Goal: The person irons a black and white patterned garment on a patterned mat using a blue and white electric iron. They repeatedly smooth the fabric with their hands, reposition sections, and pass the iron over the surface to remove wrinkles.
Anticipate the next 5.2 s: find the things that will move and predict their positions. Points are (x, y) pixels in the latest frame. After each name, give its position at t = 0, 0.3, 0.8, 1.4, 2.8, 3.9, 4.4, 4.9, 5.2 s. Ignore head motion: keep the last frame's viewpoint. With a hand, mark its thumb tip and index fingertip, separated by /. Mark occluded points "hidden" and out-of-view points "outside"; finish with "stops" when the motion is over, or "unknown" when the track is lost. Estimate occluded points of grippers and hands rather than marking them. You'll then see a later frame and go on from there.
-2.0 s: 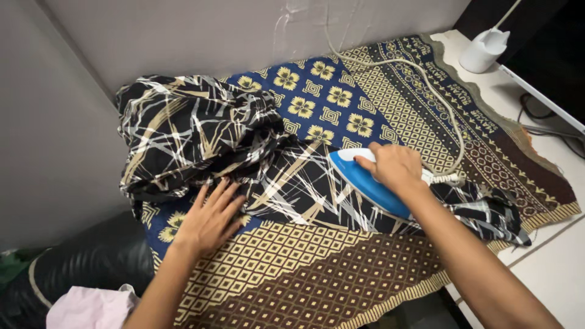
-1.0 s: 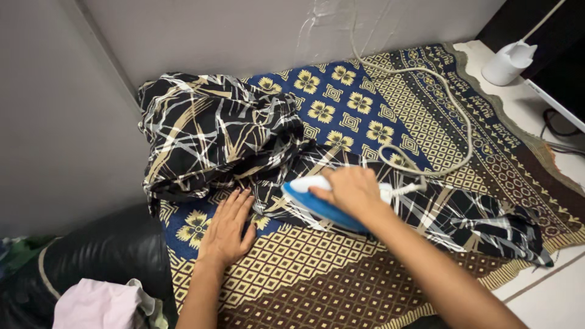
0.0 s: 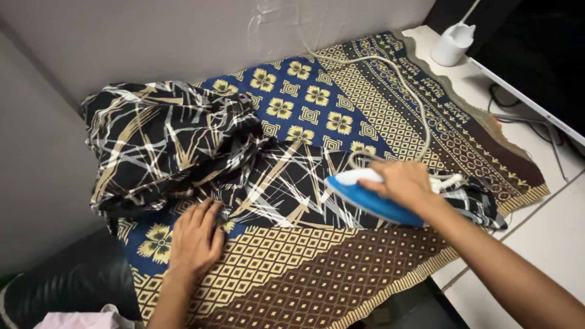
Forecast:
blue and white electric iron: (379, 195) (370, 190) (343, 151) (302, 145) (380, 207) (402, 119) (412, 118) stops
black and white patterned garment: (229, 164) (229, 164) (229, 164) (229, 164) (229, 164) (229, 164) (229, 164) (261, 167) (267, 162)
left hand: (220, 229)/(216, 202) (260, 217)/(259, 190) (253, 218)/(251, 187) (246, 213)/(233, 179) (234, 205)/(234, 183) (278, 230)/(260, 203) (290, 231)/(280, 209) (267, 223)/(255, 199) (233, 213)/(234, 193)
right hand: (359, 185)/(374, 178) (350, 184)/(364, 177) (322, 144)/(338, 137) (285, 149)/(298, 137) (350, 209)/(357, 193) (360, 117)/(368, 106) (366, 154)/(362, 132) (403, 165)/(404, 160) (424, 148)/(415, 147)

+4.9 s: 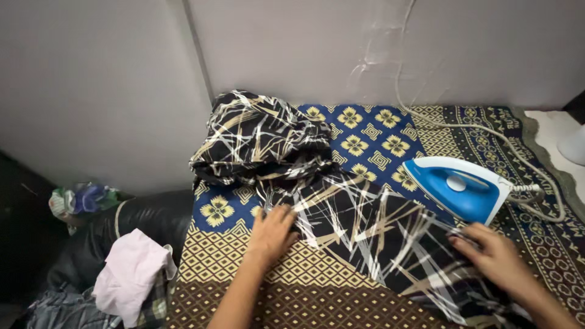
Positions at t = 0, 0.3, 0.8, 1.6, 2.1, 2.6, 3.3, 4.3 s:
black and white patterned garment: (315, 187) (322, 185) (350, 158) (333, 80) (340, 146) (315, 193) (317, 201) (319, 229)
left hand: (297, 235)/(296, 210) (274, 214)/(282, 198) (297, 97)/(299, 82) outside (155, 51)/(151, 25) (222, 84)/(204, 68) (193, 147)/(184, 130) (258, 224)/(250, 202)
right hand: (458, 244)/(462, 239) (483, 233)/(475, 228) (474, 183)/(477, 169) (305, 185)/(322, 169) (503, 79)/(499, 65) (322, 182)/(324, 161) (405, 210)/(395, 200) (352, 275)/(355, 258)

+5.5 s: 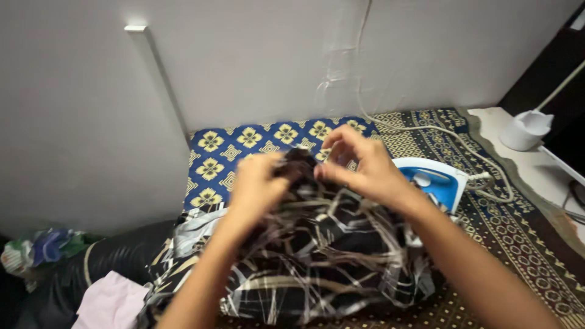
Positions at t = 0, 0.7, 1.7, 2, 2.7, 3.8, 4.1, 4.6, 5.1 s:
black and white patterned garment: (306, 251) (256, 201) (232, 189) (195, 172) (275, 225) (277, 228) (272, 215) (264, 170) (288, 211)
left hand: (301, 168)/(287, 166) (135, 56)/(133, 57) (90, 124)/(82, 134) (118, 142)/(104, 146) (273, 234)/(269, 206) (223, 243)/(225, 236) (205, 207)/(205, 203) (198, 144)/(201, 148) (240, 242)/(249, 232)
right hand: (321, 170)/(326, 152) (357, 153)/(354, 154) (370, 230)/(362, 215) (435, 219)/(430, 208) (463, 293)/(444, 272) (432, 266)/(429, 249) (438, 265)/(446, 234) (493, 255)/(495, 253) (551, 274)/(527, 271)

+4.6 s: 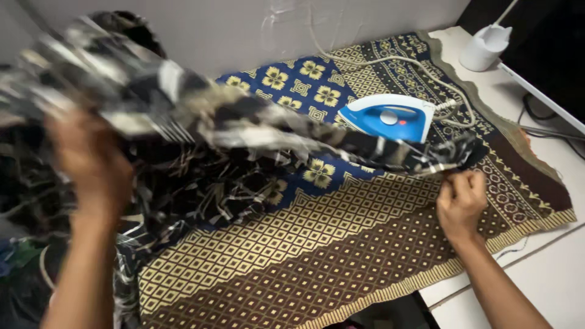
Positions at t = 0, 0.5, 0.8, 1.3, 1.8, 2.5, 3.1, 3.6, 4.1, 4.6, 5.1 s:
black and white patterned garment: (192, 142) (242, 179) (240, 180) (238, 182) (240, 187) (234, 176) (235, 178) (233, 183) (228, 179) (234, 181) (236, 180)
left hand: (95, 125)/(102, 129) (192, 224)/(200, 211) (194, 222)/(198, 209) (191, 224)/(198, 210) (207, 226)/(206, 214) (201, 219)/(197, 212) (193, 233)/(187, 223) (205, 222)/(195, 216) (202, 222)/(200, 214) (184, 184)/(181, 182) (182, 185)/(178, 182)
right hand: (449, 182)/(450, 180) (500, 187)/(480, 189) (471, 190)/(473, 191) (471, 210)/(481, 205) (471, 182)/(466, 199) (470, 181)/(473, 178) (479, 183)/(470, 181) (469, 188)/(467, 180) (468, 195)/(475, 178) (454, 190)/(463, 180) (457, 168)/(451, 161)

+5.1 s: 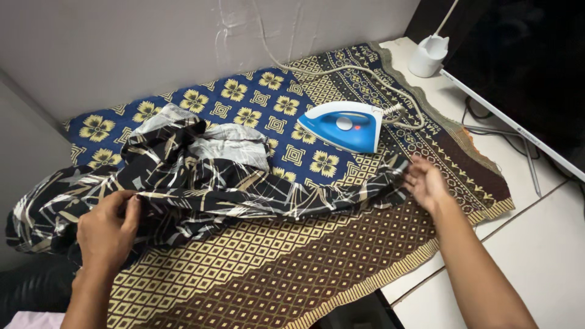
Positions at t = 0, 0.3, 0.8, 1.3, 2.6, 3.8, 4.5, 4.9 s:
black and white patterned garment: (197, 190) (197, 189) (198, 191) (199, 189) (216, 194) (203, 182) (217, 186) (221, 190)
left hand: (136, 199)/(132, 196) (136, 198)/(132, 195) (135, 199)/(132, 194) (137, 206)/(137, 196) (171, 252)/(172, 238) (98, 199)/(94, 190) (157, 245)/(175, 232) (181, 255)/(181, 239)
right hand: (414, 164)/(409, 158) (405, 175)/(406, 163) (394, 174)/(394, 168) (445, 162)/(450, 140) (435, 181)/(434, 177) (468, 151)/(469, 143) (476, 149)/(471, 147) (472, 151)/(468, 150)

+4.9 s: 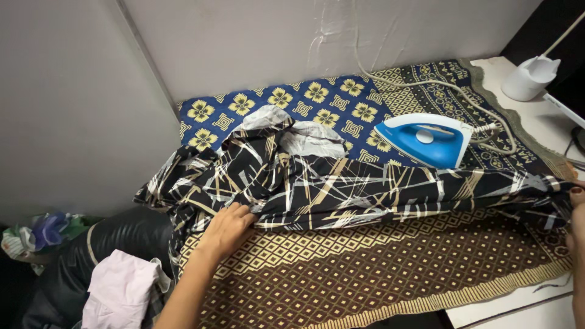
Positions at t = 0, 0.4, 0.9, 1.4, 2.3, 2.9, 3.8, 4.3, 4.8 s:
black and white patterned garment: (292, 181) (286, 173) (275, 144) (295, 177) (244, 114) (256, 177) (261, 176) stops
left hand: (251, 231)/(253, 218) (211, 177)/(208, 165) (180, 101)/(183, 99) (267, 216)/(271, 210) (176, 121)/(183, 119) (220, 216)/(214, 216) (368, 228)/(368, 197) (385, 240)/(380, 198) (389, 240)/(392, 204)
right hand: (573, 187)/(567, 185) (575, 192)/(576, 182) (567, 167)/(572, 153) outside (541, 184)/(557, 180) (505, 245)/(515, 234) (502, 241)/(499, 240) (479, 243)/(476, 238) (483, 226)/(484, 228)

